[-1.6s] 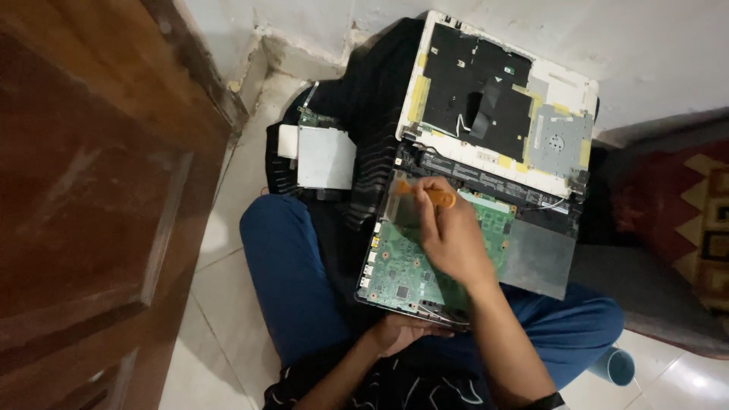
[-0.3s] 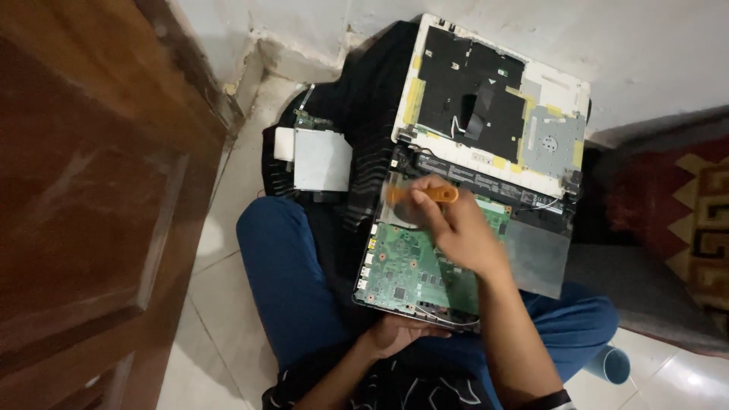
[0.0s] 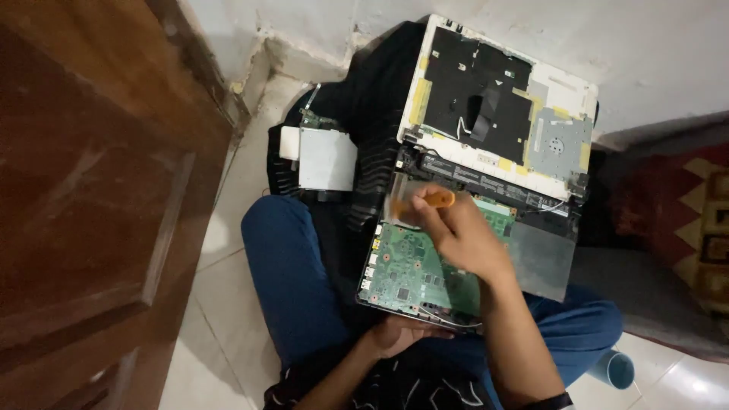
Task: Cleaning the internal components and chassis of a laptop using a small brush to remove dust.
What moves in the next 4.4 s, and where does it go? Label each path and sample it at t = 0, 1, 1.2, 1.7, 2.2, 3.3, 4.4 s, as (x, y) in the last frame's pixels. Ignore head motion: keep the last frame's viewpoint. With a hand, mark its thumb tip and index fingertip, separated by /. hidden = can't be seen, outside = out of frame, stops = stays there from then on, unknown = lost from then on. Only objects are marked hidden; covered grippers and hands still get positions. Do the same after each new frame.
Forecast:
small orange brush: (423, 203) (435, 213) (411, 264) (391, 297) (396, 304) (545, 307) (560, 257)
left hand: (429, 325)/(446, 305) (427, 326)/(444, 303) (426, 325)/(445, 306) (425, 323)/(443, 314) (412, 317)/(429, 316) (425, 316)/(446, 299) (421, 317)/(454, 307)
right hand: (415, 203)/(415, 221) (430, 218)/(412, 223) (405, 268)/(384, 251) (387, 302)/(377, 284) (387, 323)/(376, 302) (547, 311)/(534, 305) (550, 265)/(548, 259)

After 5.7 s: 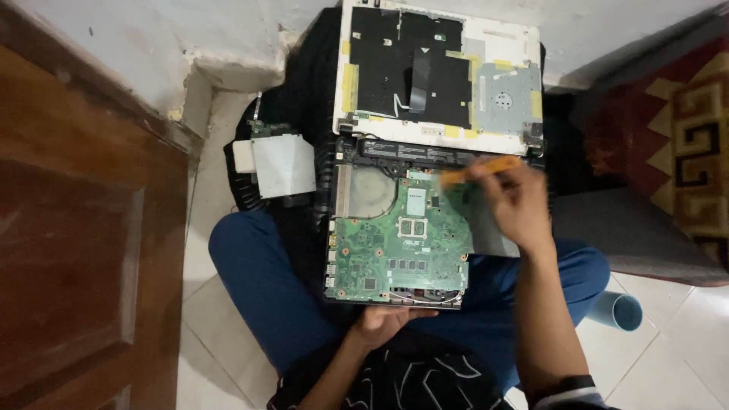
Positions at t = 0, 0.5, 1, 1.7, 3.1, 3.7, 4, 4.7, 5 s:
small orange brush: (476, 172) (466, 172) (455, 196) (437, 206) (435, 219) (444, 211) (533, 178) (582, 128) (531, 152)
opened laptop with exposed motherboard: (436, 161) (430, 161) (429, 158) (429, 160) (430, 161) (434, 162) (439, 160) (468, 162) (475, 159)
left hand: (410, 306)/(421, 274) (398, 301)/(422, 272) (402, 302)/(422, 274) (406, 305)/(424, 278) (408, 306)/(424, 278) (407, 306)/(421, 282) (419, 334)/(436, 325) (426, 187)/(425, 181) (422, 182)/(430, 183)
right hand: (475, 171)/(469, 171) (465, 171)/(461, 173) (450, 200)/(446, 201) (432, 212)/(422, 209) (439, 231)/(427, 213) (447, 224)/(438, 205) (546, 181)/(537, 179) (584, 122)/(571, 122) (531, 146)/(526, 144)

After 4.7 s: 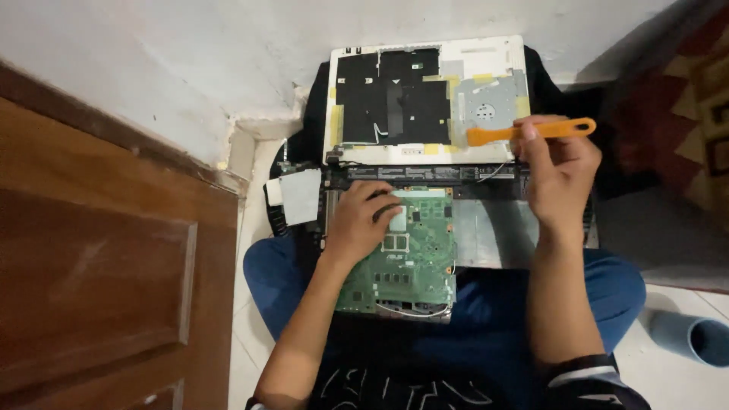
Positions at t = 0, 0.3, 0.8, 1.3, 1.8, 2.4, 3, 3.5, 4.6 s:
small orange brush: (526, 132) (482, 162) (483, 166) (431, 202) (417, 208) (407, 207) (390, 229) (394, 219) (351, 279)
left hand: (398, 206)/(399, 200) (393, 201)/(401, 201) (397, 201)/(402, 199) (399, 221)/(404, 208) (372, 162)/(356, 138) (382, 159)/(353, 131) stops
right hand: (525, 127)/(516, 128) (481, 157)/(476, 155) (479, 162)/(472, 162) (435, 207)/(422, 201) (417, 213)/(404, 209) (405, 214)/(395, 212) (388, 235)/(380, 228) (394, 232)/(385, 225) (357, 284)/(343, 280)

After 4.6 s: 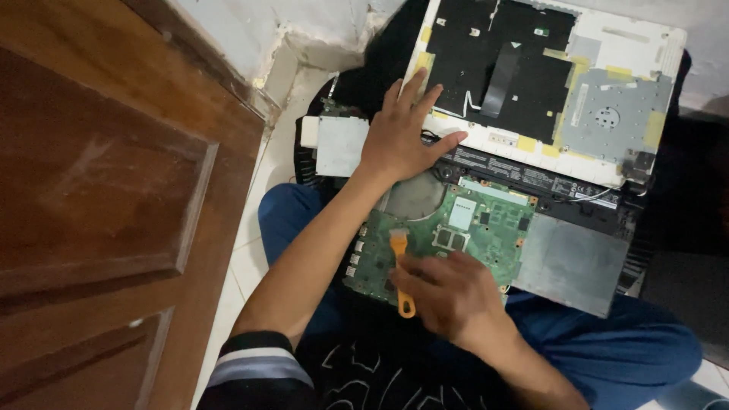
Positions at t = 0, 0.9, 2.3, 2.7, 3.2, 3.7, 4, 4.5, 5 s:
small orange brush: (402, 272) (388, 302) (432, 273) (443, 241) (453, 234) (467, 235) (474, 234) (482, 235) (490, 231)
left hand: (462, 137)/(441, 87) (461, 136)/(440, 86) (456, 136)/(440, 88) (458, 136)/(440, 88) (459, 135)/(440, 87) (456, 130)/(442, 112) (450, 130)/(449, 126) (459, 153)/(458, 147) (458, 153)/(456, 147)
right hand: (406, 280)/(392, 271) (394, 298)/(379, 300) (427, 277)/(423, 271) (435, 251)/(436, 239) (452, 240)/(448, 231) (465, 238)/(476, 231) (473, 243)/(477, 232) (480, 235)/(483, 222) (488, 231)/(492, 223)

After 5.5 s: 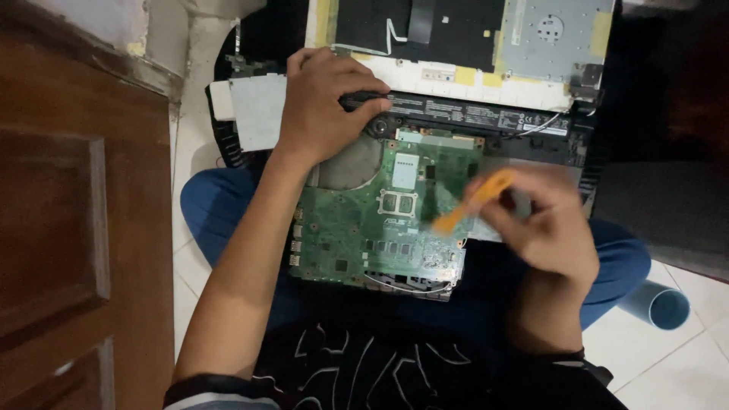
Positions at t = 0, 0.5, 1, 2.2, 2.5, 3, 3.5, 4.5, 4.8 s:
small orange brush: (472, 202) (489, 214) (500, 198) (537, 123) (525, 125) (477, 200) (451, 180) (531, 124) (522, 119)
right hand: (463, 209)/(461, 195) (484, 231)/(473, 220) (503, 202)/(498, 194) (527, 125)/(535, 122) (515, 131)/(522, 132) (490, 204)/(484, 201) (456, 173)/(458, 165) (530, 128)/(535, 117) (524, 120)/(529, 110)

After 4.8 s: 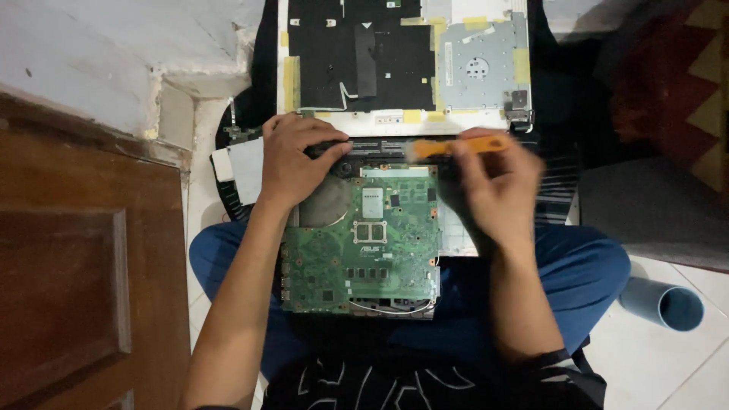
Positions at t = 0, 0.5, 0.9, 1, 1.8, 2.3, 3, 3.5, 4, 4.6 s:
small orange brush: (457, 147) (541, 138) (585, 139) (559, 154) (597, 143) (569, 133) (394, 153) (299, 150) (279, 140) (293, 147)
opened laptop with exposed motherboard: (408, 154) (410, 152) (408, 152) (410, 150) (406, 154) (400, 156) (379, 158) (365, 159) (364, 161) (374, 163)
left hand: (345, 141)/(347, 136) (350, 145)/(347, 140) (348, 146)/(345, 139) (348, 147)/(346, 140) (348, 148)/(345, 141) (346, 147)/(345, 143) (294, 174)/(272, 124) (297, 186)/(277, 137) stops
right hand: (459, 147)/(460, 139) (542, 132)/(545, 130) (588, 136)/(590, 133) (564, 149)/(567, 145) (598, 138)/(598, 136) (573, 126)/(577, 120) (409, 138)/(406, 130) (302, 138)/(298, 133) (279, 128)/(274, 125) (298, 138)/(291, 138)

